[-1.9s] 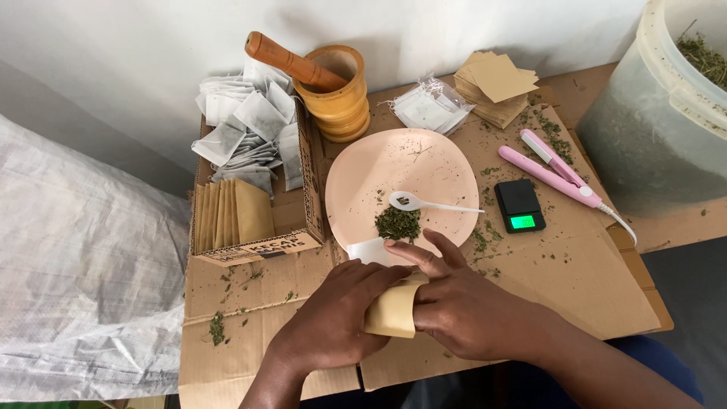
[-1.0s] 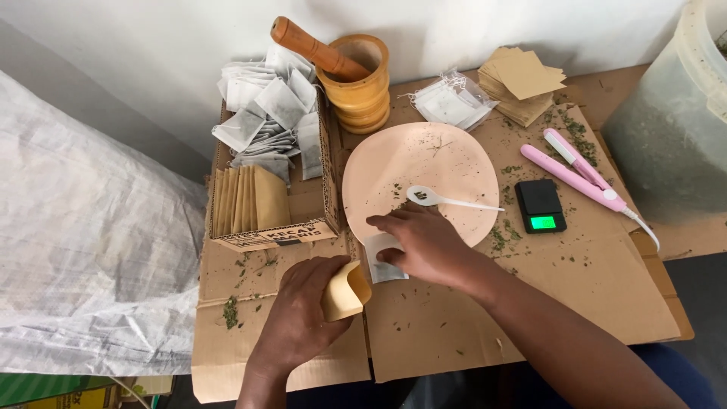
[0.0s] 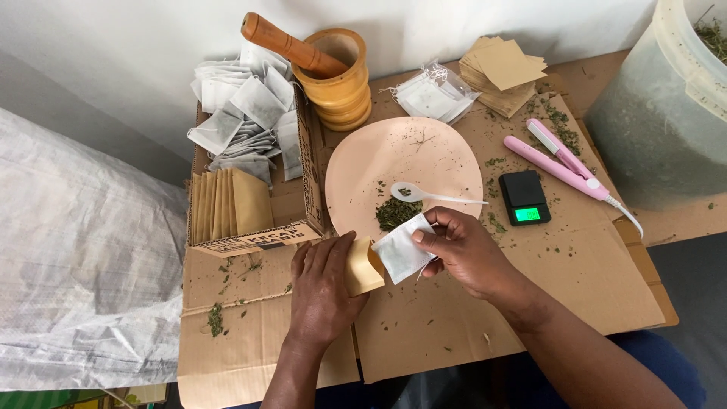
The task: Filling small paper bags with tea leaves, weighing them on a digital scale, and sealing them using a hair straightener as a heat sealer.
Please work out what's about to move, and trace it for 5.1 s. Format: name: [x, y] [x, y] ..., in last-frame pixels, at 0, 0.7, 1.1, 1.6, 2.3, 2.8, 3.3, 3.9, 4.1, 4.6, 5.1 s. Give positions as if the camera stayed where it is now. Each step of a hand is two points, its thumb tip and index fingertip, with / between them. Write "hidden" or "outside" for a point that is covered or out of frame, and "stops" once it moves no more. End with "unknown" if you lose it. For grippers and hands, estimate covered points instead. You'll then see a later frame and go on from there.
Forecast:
brown kraft paper pouch: [360, 268] [366, 267] [369, 265] [377, 265] [379, 266] [381, 275] [397, 294] [373, 277] [373, 273] [368, 270] [368, 265]
left hand: [364, 290]/[351, 234] [370, 292]/[354, 231] [371, 291]/[358, 230] [378, 290]/[367, 230] [379, 291]/[372, 230] [388, 309]/[386, 239] [396, 321]/[428, 268] [337, 255]/[341, 224] [346, 254]/[341, 220] [334, 252]/[336, 216] [328, 247]/[337, 219]
right hand: [413, 236]/[410, 236] [408, 241]/[403, 237] [405, 253]/[415, 256] [398, 259]/[406, 257] [401, 266]/[410, 259] [414, 278]/[402, 279] [412, 296]/[435, 304] [399, 294]/[395, 284] [407, 287]/[391, 269] [404, 294]/[395, 286] [402, 293]/[394, 284]

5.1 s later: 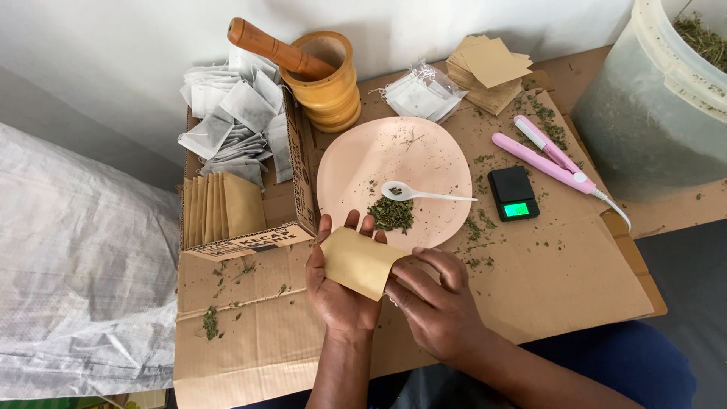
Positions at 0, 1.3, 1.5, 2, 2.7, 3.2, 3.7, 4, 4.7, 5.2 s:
left hand: [319, 246]/[328, 219] [338, 246]/[345, 214] [335, 246]/[343, 213] [360, 247]/[346, 210] [326, 244]/[333, 220] [316, 243]/[321, 220] [316, 244]/[322, 221] [326, 247]/[331, 227] [321, 249]/[328, 228] [324, 247]/[325, 223]
right hand: [392, 289]/[384, 280] [400, 291]/[378, 282] [409, 291]/[382, 285] [402, 289]/[374, 281] [396, 289]/[383, 289] [390, 296]/[393, 280] [390, 282]/[384, 275] [396, 269]/[398, 278] [400, 267]/[398, 250] [411, 292]/[391, 280]

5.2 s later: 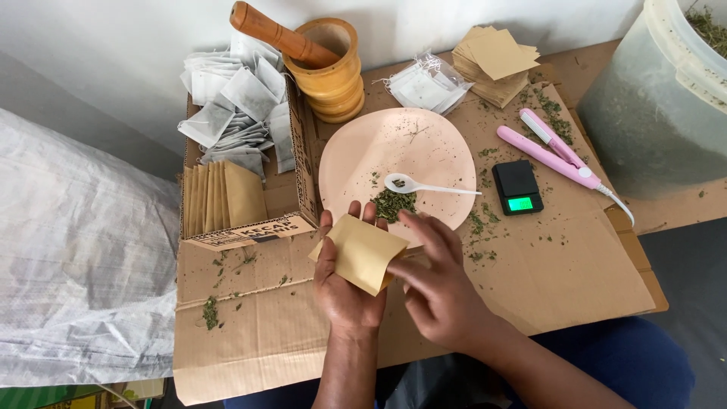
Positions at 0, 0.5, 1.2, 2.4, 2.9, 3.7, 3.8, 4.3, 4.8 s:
brown kraft paper pouch: [359, 252] [394, 246] [397, 265] [396, 281] [399, 271] [403, 249] stops
pink hair straightener: [552, 152] [552, 152] [552, 152] [553, 146] [515, 179] [442, 225] stops
left hand: [326, 238]/[328, 215] [375, 261]/[346, 222] [391, 247]/[391, 241] [379, 258]/[385, 274] [382, 249]/[370, 277] [380, 225]/[392, 230] [383, 229]/[393, 233] [379, 231]/[391, 234] [380, 231]/[390, 239]
right hand: [414, 285]/[394, 273] [426, 232]/[431, 217] [413, 236]/[416, 213] [551, 165]/[559, 136] [515, 207]/[497, 160] [437, 240]/[429, 213] [438, 238]/[429, 214] [434, 236]/[428, 214] [434, 234]/[428, 215]

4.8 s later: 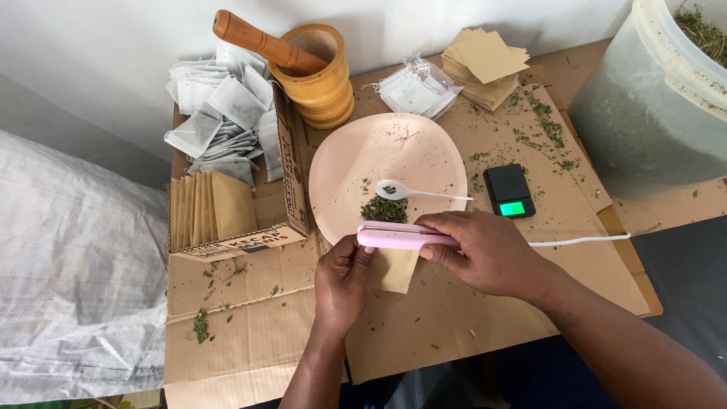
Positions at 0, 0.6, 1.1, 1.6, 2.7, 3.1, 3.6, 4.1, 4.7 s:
brown kraft paper pouch: [390, 259] [388, 258] [389, 259] [389, 260] [377, 252] [373, 242] stops
pink hair straightener: [426, 237] [426, 238] [427, 237] [426, 237] [415, 222] [408, 209] stops
left hand: [368, 241]/[378, 248] [369, 240]/[376, 248] [371, 241]/[377, 246] [369, 243]/[378, 249] [369, 257]/[365, 240] [365, 254]/[355, 236] stops
right hand: [422, 244]/[416, 224] [423, 248]/[417, 224] [424, 246]/[416, 225] [422, 249]/[415, 224] [416, 235]/[410, 207] [408, 224]/[402, 197] stops

